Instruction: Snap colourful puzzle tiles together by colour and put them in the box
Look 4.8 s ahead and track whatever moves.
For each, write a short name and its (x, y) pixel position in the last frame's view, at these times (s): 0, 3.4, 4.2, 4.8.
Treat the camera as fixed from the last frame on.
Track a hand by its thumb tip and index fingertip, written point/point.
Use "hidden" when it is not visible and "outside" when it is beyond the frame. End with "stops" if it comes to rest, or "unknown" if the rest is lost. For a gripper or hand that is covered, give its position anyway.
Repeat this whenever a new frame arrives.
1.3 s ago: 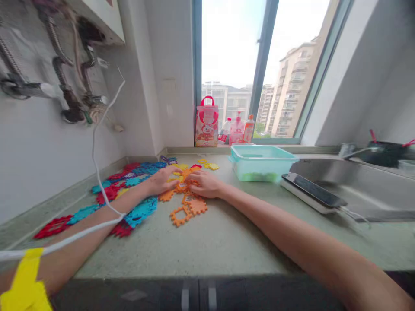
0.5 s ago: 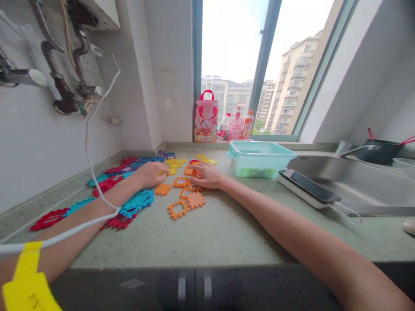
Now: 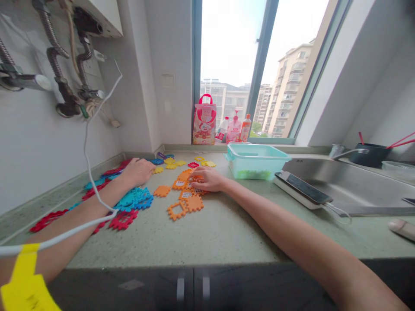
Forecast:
left hand: (153, 171)/(156, 172) (177, 259)/(179, 207) (178, 170)/(169, 177) (173, 194)/(167, 196)
right hand: (192, 185)/(190, 180) (205, 187)/(199, 188) (206, 189)/(197, 185) (211, 188)/(208, 185)

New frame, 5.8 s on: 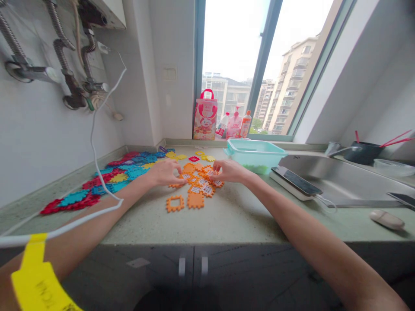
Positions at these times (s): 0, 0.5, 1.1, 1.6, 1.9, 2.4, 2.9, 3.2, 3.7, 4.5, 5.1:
orange square puzzle tile: (176, 183) (176, 181) (177, 180) (178, 181) (179, 180) (192, 178) (191, 180) (191, 178) (208, 159) (252, 147) hidden
orange tile with white insert: (211, 172) (210, 173) (210, 171) (211, 171) (211, 171) (203, 173) (202, 176) (200, 176) (211, 157) (255, 145) hidden
left hand: (188, 182)/(180, 177) (173, 182)/(174, 176) (173, 186)/(173, 179) (172, 187)/(173, 180) (172, 185)/(173, 179) (188, 186)/(188, 177) (186, 186)/(184, 176) (186, 186)/(184, 177) (185, 186)/(185, 176) (185, 185)/(186, 175) (187, 176)/(187, 160)
right hand: (210, 178)/(214, 172) (210, 180)/(213, 173) (212, 176)/(212, 169) (210, 177)/(210, 169) (210, 176)/(210, 168) (199, 180)/(198, 173) (195, 183)/(196, 177) (195, 184)/(195, 176) (211, 164)/(210, 154) (249, 148)/(255, 147) (246, 141)/(245, 140)

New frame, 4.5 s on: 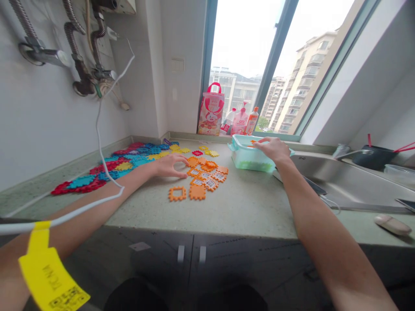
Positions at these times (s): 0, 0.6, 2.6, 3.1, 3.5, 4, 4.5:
left hand: (188, 177)/(189, 167) (190, 169)/(191, 154) unknown
right hand: (254, 144)/(260, 144) (251, 137)/(250, 136) (228, 156)/(221, 156) (232, 152)/(225, 154) (230, 153)/(224, 155) (217, 161)/(210, 161) (213, 156)/(209, 156)

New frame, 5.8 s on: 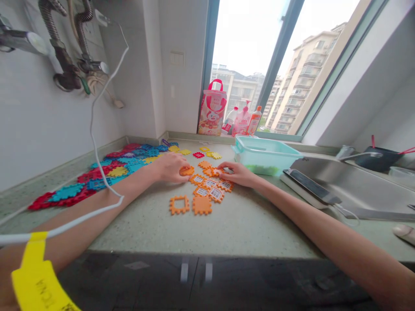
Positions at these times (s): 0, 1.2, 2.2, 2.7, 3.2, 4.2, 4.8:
orange solid square tile: (187, 171) (184, 168) (191, 171) (199, 178) (201, 180) (204, 175) (206, 172)
orange tile with white insert: (214, 173) (228, 175) (226, 170) (212, 174) (217, 180) (208, 177) (208, 174)
left hand: (189, 177)/(186, 173) (182, 172)/(183, 165) (188, 177)/(188, 169) (196, 186)/(198, 176) (199, 189)/(204, 177) (202, 184)/(202, 174) (203, 181)/(204, 171)
right hand: (218, 175)/(216, 172) (231, 181)/(231, 174) (230, 178)/(232, 172) (218, 182)/(217, 176) (213, 186)/(213, 179) (210, 188)/(205, 171) (212, 183)/(207, 171)

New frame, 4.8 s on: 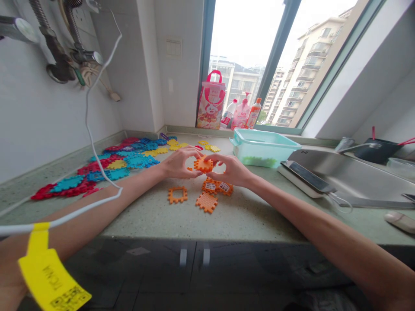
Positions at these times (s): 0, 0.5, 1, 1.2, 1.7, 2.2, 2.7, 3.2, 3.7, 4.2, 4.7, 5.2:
orange square frame tile: (178, 194) (178, 194) (178, 194) (178, 194) (178, 194) (178, 194) (178, 194) (178, 196) (195, 176) stops
orange solid square tile: (203, 164) (223, 144) (263, 132) hidden hidden hidden hidden hidden hidden hidden hidden hidden
orange tile with white insert: (206, 166) (225, 145) (265, 133) hidden hidden hidden hidden hidden hidden hidden hidden hidden
orange solid square tile: hidden (185, 173) (185, 173) (185, 173) (185, 173) (185, 172) (186, 181) (182, 190) (196, 174) stops
orange tile with patterned white insert: hidden (229, 177) (229, 177) (229, 177) (229, 177) (229, 177) (224, 168) (213, 175) (216, 173) (222, 174) (226, 181) (226, 182)
left hand: (200, 173)/(202, 163) (194, 169)/(196, 162) (194, 166)/(193, 166) (193, 164)/(193, 165) (185, 170)/(180, 166) (184, 178)/(180, 169) (179, 185)/(178, 181) (175, 202)/(180, 184) (199, 181)/(197, 171) (196, 180)/(193, 169) (193, 180)/(191, 172) (196, 182)/(195, 169)
right hand: (209, 174)/(204, 162) (228, 151)/(226, 141) (263, 135)/(267, 127) (263, 133)/(265, 121) (231, 163)/(231, 164) (233, 184)/(232, 172) (228, 174)/(230, 168) (219, 180)/(217, 173) (220, 176)/(220, 170) (229, 179)/(224, 173) (237, 190)/(222, 178) (234, 191)/(226, 181)

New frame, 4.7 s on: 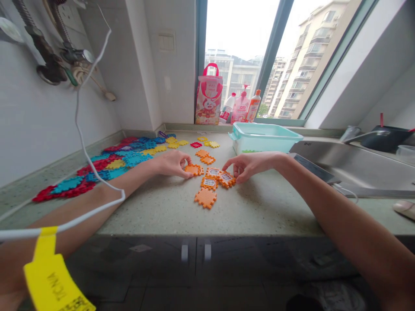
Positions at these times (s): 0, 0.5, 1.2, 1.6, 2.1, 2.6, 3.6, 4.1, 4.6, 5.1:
orange square frame tile: (193, 173) (195, 172) (200, 172) (197, 168) (200, 170) (201, 164) hidden hidden hidden hidden
orange solid square tile: (193, 170) (195, 169) (199, 169) (196, 165) (199, 169) (200, 162) hidden hidden hidden hidden
orange tile with patterned white insert: (225, 176) (225, 177) (217, 168) (204, 165) (200, 168) (200, 165) hidden hidden hidden hidden
small orange triangular tile: (202, 154) (202, 154) (202, 154) (202, 154) (202, 154) (202, 154) (202, 154) (202, 154) (208, 137) (202, 151)
left hand: (192, 177)/(189, 169) (195, 178)/(194, 166) (195, 178)/(192, 166) (192, 177)/(193, 166) (195, 165)/(192, 165) (190, 159)/(186, 164) (189, 157)/(186, 163) (186, 163)/(189, 160) (189, 162)/(190, 158) (196, 157)/(192, 143)
right hand: (236, 185)/(221, 174) (233, 186)/(226, 176) (224, 176)/(220, 168) (204, 173)/(202, 164) (197, 176)/(195, 162) (196, 173)/(190, 161) (259, 113)/(251, 107) (209, 163)/(211, 162) (208, 141)/(210, 136) (203, 151)/(202, 151)

